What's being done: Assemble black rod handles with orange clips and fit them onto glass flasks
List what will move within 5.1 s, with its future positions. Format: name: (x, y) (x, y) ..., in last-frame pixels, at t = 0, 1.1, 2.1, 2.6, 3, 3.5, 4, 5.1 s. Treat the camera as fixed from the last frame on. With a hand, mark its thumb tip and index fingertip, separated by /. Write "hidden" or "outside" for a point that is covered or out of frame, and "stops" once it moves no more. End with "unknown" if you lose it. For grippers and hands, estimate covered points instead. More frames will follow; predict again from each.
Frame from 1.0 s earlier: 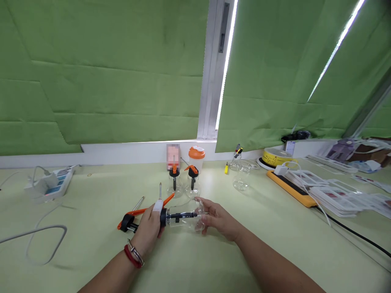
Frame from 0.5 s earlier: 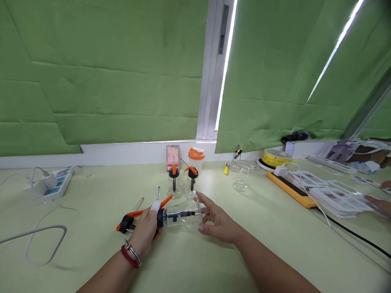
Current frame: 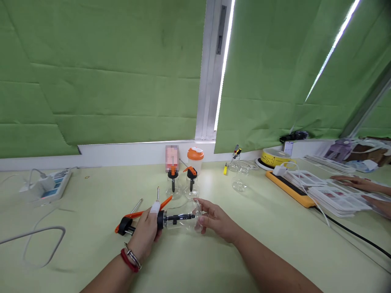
black pump head with orange lever: hidden (164, 217) (165, 217) (165, 217) (169, 221) (183, 208) (212, 175) (209, 174)
clear flask: (186, 217) (185, 216) (186, 217) (186, 218) (188, 222) (200, 211) (216, 190) (208, 187)
black pump head with orange lever: (127, 225) (127, 225) (127, 225) (127, 225) (127, 225) (127, 225) (131, 229) (170, 226)
right hand: (198, 218)/(193, 199) (198, 227)/(194, 197) (198, 223)/(194, 199) (199, 226)/(193, 201) (197, 240)/(191, 205) (202, 227)/(199, 198) (212, 196)/(220, 183) (208, 193)/(214, 181)

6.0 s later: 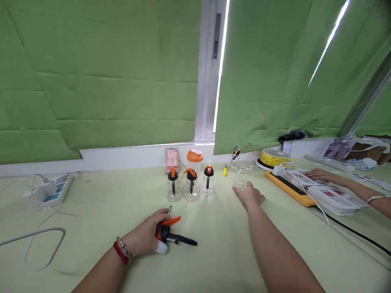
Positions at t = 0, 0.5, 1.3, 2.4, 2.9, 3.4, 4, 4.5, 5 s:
black pump head with orange lever: (169, 234) (167, 222) (164, 217) (174, 222) (172, 220) stops
clear flask: (241, 181) (243, 177) (209, 218) (191, 223) (191, 222) (190, 222) (186, 216) stops
left hand: (165, 252)/(174, 222) (169, 235)/(171, 214) (169, 228)/(168, 210) (179, 235)/(179, 213) (181, 231)/(177, 203) (181, 235)/(180, 215) (177, 228)/(176, 212) stops
right hand: (234, 186)/(246, 183) (235, 184)/(250, 178) (219, 196)/(216, 201) (200, 207)/(198, 209) (200, 208)/(197, 208) (200, 213)/(196, 207) (204, 210)/(199, 197) (205, 200)/(198, 208) (204, 201)/(197, 212)

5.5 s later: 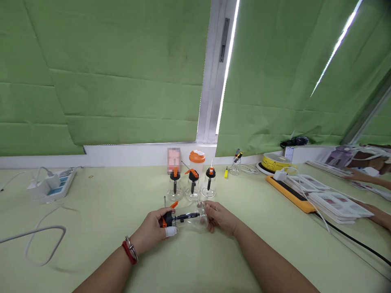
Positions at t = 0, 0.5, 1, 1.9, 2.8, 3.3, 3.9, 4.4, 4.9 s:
right hand: (204, 205)/(197, 208) (205, 212)/(199, 199) (205, 214)/(199, 197) (205, 213)/(199, 210) (204, 215)/(195, 208) (206, 220)/(198, 198) (205, 223)/(198, 199) (203, 209)/(198, 216) (203, 214)/(196, 208)

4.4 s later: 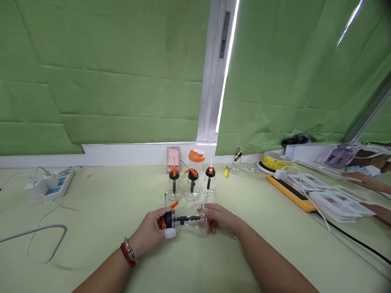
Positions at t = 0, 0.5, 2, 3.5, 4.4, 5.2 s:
black pump head with orange lever: (172, 218) (172, 218) (172, 219) (171, 218) (236, 174) (229, 177)
clear flask: (192, 219) (193, 219) (194, 222) (191, 219) (231, 187) (227, 190)
left hand: (177, 232)/(177, 214) (177, 232)/(177, 212) (177, 234)/(177, 214) (161, 221)/(173, 214) (168, 218)/(163, 195) (180, 196)/(167, 179)
right hand: (202, 209)/(198, 216) (202, 214)/(196, 208) (202, 207)/(196, 213) (201, 206)/(192, 210) (224, 190)/(234, 179) (222, 195)/(230, 183)

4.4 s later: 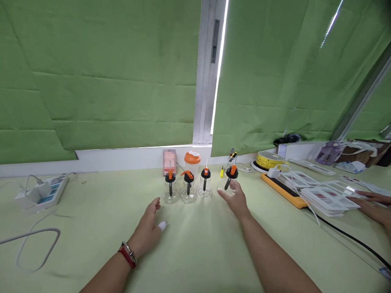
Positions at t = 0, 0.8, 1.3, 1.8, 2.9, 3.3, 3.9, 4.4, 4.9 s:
black pump head with orange lever: (170, 180) (169, 179) (163, 192) (170, 225) (156, 228) (156, 226) (156, 226) (156, 226) (152, 220)
clear flask: (170, 194) (171, 193) (167, 209) (170, 263) (153, 261) (154, 258) (153, 258) (153, 258) (158, 244)
small metal nozzle cap: hidden hidden hidden (195, 206) (185, 210) (185, 208) (185, 211) (186, 211) (183, 218)
left hand: (165, 221)/(159, 199) (176, 199)/(164, 182) (173, 214)/(166, 205) (152, 292)/(179, 255) (166, 213)/(165, 216) (166, 212)/(166, 215) (166, 212)/(166, 216) (165, 212)/(166, 216) (156, 205)/(157, 209)
right hand: (219, 191)/(229, 180) (218, 195)/(225, 184) (225, 185)/(242, 175) (197, 200)/(191, 207) (183, 207)/(186, 214) (183, 207)/(185, 212) (182, 208)/(186, 212) (183, 209)/(187, 211) (184, 218)/(185, 217)

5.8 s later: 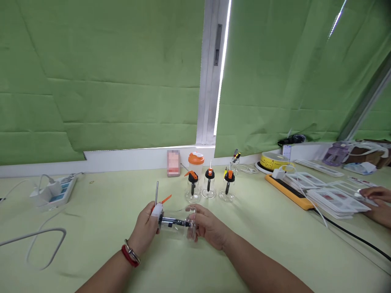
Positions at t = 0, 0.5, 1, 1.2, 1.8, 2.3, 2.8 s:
black pump head with orange lever: (162, 218) (160, 218) (159, 218) (156, 216) (150, 213) (156, 218) (162, 221)
clear flask: (181, 224) (178, 221) (177, 221) (175, 218) (199, 200) (246, 205) (243, 206)
left hand: (162, 204)/(162, 215) (158, 203)/(158, 215) (160, 204)/(158, 216) (156, 202)/(156, 215) (152, 202)/(150, 213) (158, 204)/(155, 214) (164, 203)/(161, 218)
right hand: (190, 222)/(186, 210) (187, 230)/(184, 206) (188, 232)/(174, 224) (186, 227)/(189, 196) (210, 207)/(202, 193) (239, 214)/(251, 201) (189, 234)/(180, 217)

